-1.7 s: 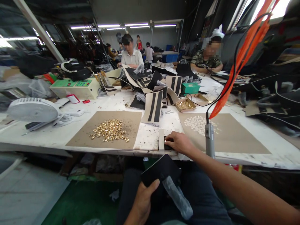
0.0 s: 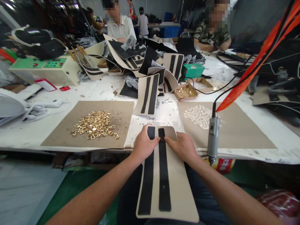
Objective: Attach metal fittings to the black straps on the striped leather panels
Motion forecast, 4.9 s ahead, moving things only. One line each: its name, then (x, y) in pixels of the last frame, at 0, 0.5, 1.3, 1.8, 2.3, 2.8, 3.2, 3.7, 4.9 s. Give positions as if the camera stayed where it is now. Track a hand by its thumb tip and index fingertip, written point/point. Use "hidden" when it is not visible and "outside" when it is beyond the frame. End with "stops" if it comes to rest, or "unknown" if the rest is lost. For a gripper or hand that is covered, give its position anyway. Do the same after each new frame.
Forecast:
beige leather panel with black straps: (165, 175) (165, 172) (164, 173) (165, 161) (166, 160) (162, 171) (163, 172) (165, 176) (164, 173)
left hand: (158, 137)/(152, 127) (157, 135)/(152, 123) (162, 139)/(163, 132) (163, 138)/(161, 132) (162, 138)/(161, 132) (162, 143)/(162, 136) (162, 143)/(162, 137) stops
right hand: (166, 137)/(168, 139) (165, 135)/(167, 137) (165, 135)/(167, 133) (226, 132)/(222, 128) (216, 128)/(213, 127) (217, 129)/(216, 130) (193, 137)/(191, 136) (162, 138)/(161, 141) (204, 139)/(201, 134)

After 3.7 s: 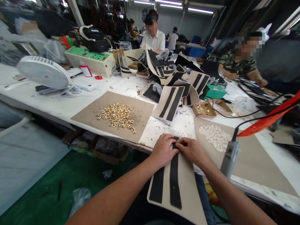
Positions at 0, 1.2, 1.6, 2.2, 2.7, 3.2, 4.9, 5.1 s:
beige leather panel with black straps: (174, 181) (174, 177) (174, 177) (174, 179) (173, 176) (174, 179) (185, 187) (171, 199)
grey electric screwdriver: (229, 160) (231, 154) (209, 126) (199, 125) (181, 121) (184, 126) (264, 188) (264, 188)
left hand: (177, 150)/(177, 143) (177, 150)/(179, 144) (177, 150)/(179, 144) (177, 150)/(178, 144) (177, 147)/(177, 139) (177, 148)/(179, 139) outside/(202, 194) (159, 191)/(147, 164)
right hand: (177, 144)/(176, 146) (224, 156)/(220, 151) (189, 125)/(191, 130) (179, 127)/(182, 133) (168, 130)/(172, 132) (171, 127)/(175, 132) (183, 209)/(186, 175) (185, 205)/(167, 190)

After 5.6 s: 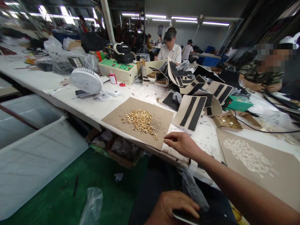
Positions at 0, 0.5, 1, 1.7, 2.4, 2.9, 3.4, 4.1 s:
beige leather panel with black straps: (195, 214) (202, 214) outside outside outside outside outside outside
gold metal ring fitting: hidden (156, 135) hidden hidden hidden hidden hidden (205, 154)
left hand: outside/(202, 223) outside/(199, 220) outside outside outside outside outside outside
right hand: (165, 141)/(165, 141) (159, 138)/(160, 141) (208, 150)/(209, 154) (204, 155)/(201, 155) (201, 159)/(200, 159) (204, 157)/(201, 156) (204, 157)/(200, 155) (213, 154)/(207, 149)

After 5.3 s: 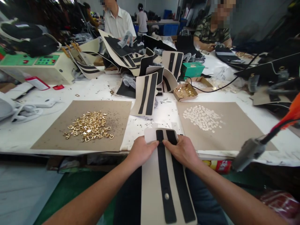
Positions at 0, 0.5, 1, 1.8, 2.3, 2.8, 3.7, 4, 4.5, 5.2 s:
beige leather panel with black straps: (166, 181) (166, 175) (166, 172) (167, 174) (165, 169) (164, 174) (164, 174) (164, 175) (164, 177) (164, 178)
small round metal washer: (167, 196) (167, 190) (167, 189) (166, 189) (163, 185) (164, 187) (164, 187) (165, 188) stops
left hand: (158, 141)/(159, 138) (158, 138)/(159, 136) (158, 138)/(159, 133) (162, 144)/(162, 133) (162, 142)/(160, 134) (162, 145)/(160, 136) (162, 145)/(160, 136) (162, 146)/(159, 137) (163, 148)/(159, 139) (163, 149)/(159, 139)
right hand: (165, 140)/(166, 143) (164, 137)/(167, 142) (164, 137)/(165, 138) (164, 137)/(165, 137) (206, 129)/(205, 126) (213, 131)/(212, 132) (214, 131)/(215, 134) (214, 132)/(216, 135) (213, 130)/(215, 133) (165, 140)/(166, 143)

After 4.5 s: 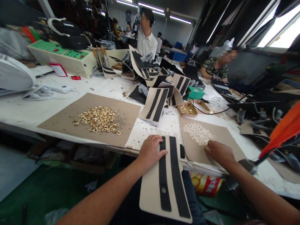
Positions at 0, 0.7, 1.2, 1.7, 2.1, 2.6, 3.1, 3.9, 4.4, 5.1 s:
grey electric screwdriver: (244, 171) (244, 171) (244, 171) (244, 171) (240, 169) (209, 127) (183, 123) (182, 129) (182, 130) (196, 128)
right hand: (209, 147)/(210, 149) (171, 144)/(170, 147) (165, 145)/(164, 147) (203, 153)/(203, 146) (231, 168)/(235, 171) (192, 127)/(191, 130) (167, 125)/(168, 131) (162, 133)/(166, 135) (165, 131)/(169, 136) (180, 126)/(180, 134)

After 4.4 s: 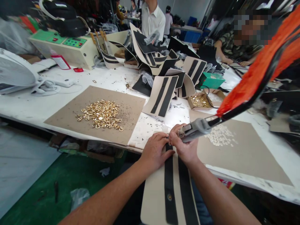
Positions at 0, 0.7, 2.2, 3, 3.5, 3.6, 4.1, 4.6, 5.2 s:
beige leather panel with black straps: (169, 186) (169, 184) (167, 184) (180, 188) (190, 198) (193, 202) (201, 223) (182, 215) (188, 198)
grey electric screwdriver: (193, 130) (214, 129) (224, 155) stops
small round metal washer: (169, 197) (169, 197) (166, 201) (184, 206) (202, 222) outside outside outside (184, 218)
left hand: (174, 152)/(173, 141) (173, 153)/(173, 142) (167, 152)/(162, 131) (175, 158)/(167, 152) (177, 158)/(172, 146) (180, 159)/(175, 146) (194, 177)/(178, 154) (175, 194)/(170, 182) (182, 202)/(189, 195)
right hand: (171, 132)/(176, 137) (192, 128)/(191, 136) (175, 146)/(175, 148) (184, 149)/(184, 150) (204, 161)/(202, 163) (207, 165)/(203, 164) (220, 185)/(214, 180) (196, 199)/(196, 202) (193, 182)/(193, 183)

